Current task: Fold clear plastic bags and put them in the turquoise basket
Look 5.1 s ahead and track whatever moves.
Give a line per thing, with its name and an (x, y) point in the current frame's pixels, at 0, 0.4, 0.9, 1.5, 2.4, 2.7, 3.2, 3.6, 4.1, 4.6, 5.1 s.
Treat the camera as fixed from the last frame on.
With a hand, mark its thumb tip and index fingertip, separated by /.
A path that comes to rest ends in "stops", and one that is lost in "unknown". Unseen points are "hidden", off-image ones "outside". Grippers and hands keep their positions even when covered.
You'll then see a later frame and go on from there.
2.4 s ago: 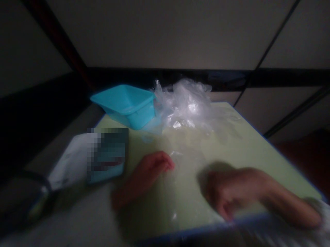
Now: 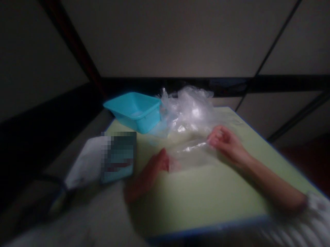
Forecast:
left hand: (165, 149)/(177, 168) (175, 158)/(178, 166) (174, 154)/(177, 163) (175, 157)/(173, 160) (173, 159)/(166, 138) (171, 155)/(162, 135) (173, 156)/(172, 141) (170, 156)/(171, 143) (169, 159)/(170, 145) (168, 159)/(169, 144) (171, 165)/(174, 151)
right hand: (210, 143)/(214, 136) (213, 141)/(211, 134) (207, 160)/(199, 141) (207, 161)/(198, 137) (207, 159)/(198, 138) (207, 159)/(197, 138) (206, 157)/(196, 140) (201, 155)/(194, 141) stops

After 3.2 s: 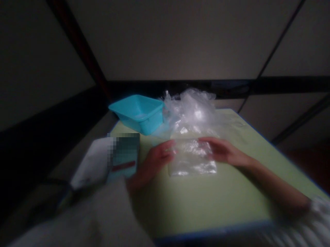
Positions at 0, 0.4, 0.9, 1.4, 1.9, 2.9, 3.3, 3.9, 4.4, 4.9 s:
left hand: (175, 157)/(174, 142) (173, 158)/(174, 144) (171, 160)/(172, 146) (171, 160)/(172, 146) (174, 166)/(176, 152) (172, 176)/(172, 151) (171, 176)/(173, 150) (170, 177)/(177, 153) (174, 182)/(180, 168) (174, 178)/(178, 174)
right hand: (208, 159)/(199, 142) (204, 156)/(197, 142) (203, 155)/(197, 143) (203, 154)/(198, 143) (203, 155)/(197, 143) (215, 170)/(217, 158) (216, 172)/(217, 159) (217, 176)/(218, 162) (216, 178)/(217, 170) (213, 177)/(219, 176)

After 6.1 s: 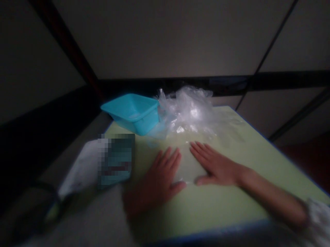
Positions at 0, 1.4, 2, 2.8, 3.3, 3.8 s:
clear plastic bag: (188, 164) (188, 164) (190, 167) (189, 164) (188, 162) (193, 156)
left hand: (183, 185)/(182, 157) (181, 186)/(178, 154) (184, 205)/(185, 167) (180, 196)/(182, 168) (177, 188)/(182, 164) unknown
right hand: (196, 186)/(190, 150) (207, 184)/(196, 146) (217, 183)/(221, 186) (221, 173)/(215, 178) (214, 162)/(213, 166) (214, 144)/(217, 149)

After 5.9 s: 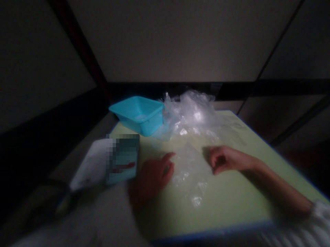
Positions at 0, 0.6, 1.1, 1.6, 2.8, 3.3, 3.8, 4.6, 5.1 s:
left hand: (172, 166)/(175, 157) (172, 165)/(175, 156) (172, 165)/(175, 155) (172, 165)/(175, 156) (171, 167)/(174, 156) (182, 185)/(180, 152) (182, 186)/(180, 152) (174, 162)/(177, 160) unknown
right hand: (213, 176)/(215, 171) (216, 188)/(220, 191) (209, 176)/(195, 144) (210, 181)/(197, 145) (207, 177)/(196, 145) unknown

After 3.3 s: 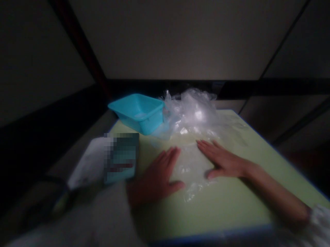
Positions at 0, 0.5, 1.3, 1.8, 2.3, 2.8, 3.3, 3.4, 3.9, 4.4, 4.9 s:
left hand: (182, 185)/(180, 151) (181, 186)/(180, 151) (173, 161)/(177, 159) unknown

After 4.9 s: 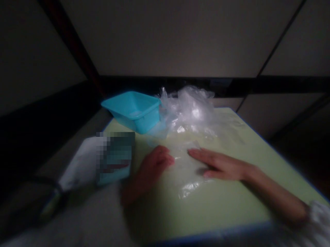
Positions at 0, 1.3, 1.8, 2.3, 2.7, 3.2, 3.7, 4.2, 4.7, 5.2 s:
clear plastic bag: (188, 168) (188, 169) (187, 168) (186, 168) (186, 168) (185, 169) (183, 161) (182, 152) stops
left hand: (171, 161)/(170, 159) (169, 161)/(168, 159) (170, 162)/(168, 159) (169, 162)/(169, 166) stops
right hand: (203, 179)/(188, 153) (213, 178)/(221, 186) (210, 180)/(217, 187) (215, 184)/(209, 183) (216, 181)/(206, 177) (212, 171)/(203, 168) (212, 168)/(203, 165) (201, 149)/(202, 140) (202, 148)/(202, 141) (204, 147)/(202, 143)

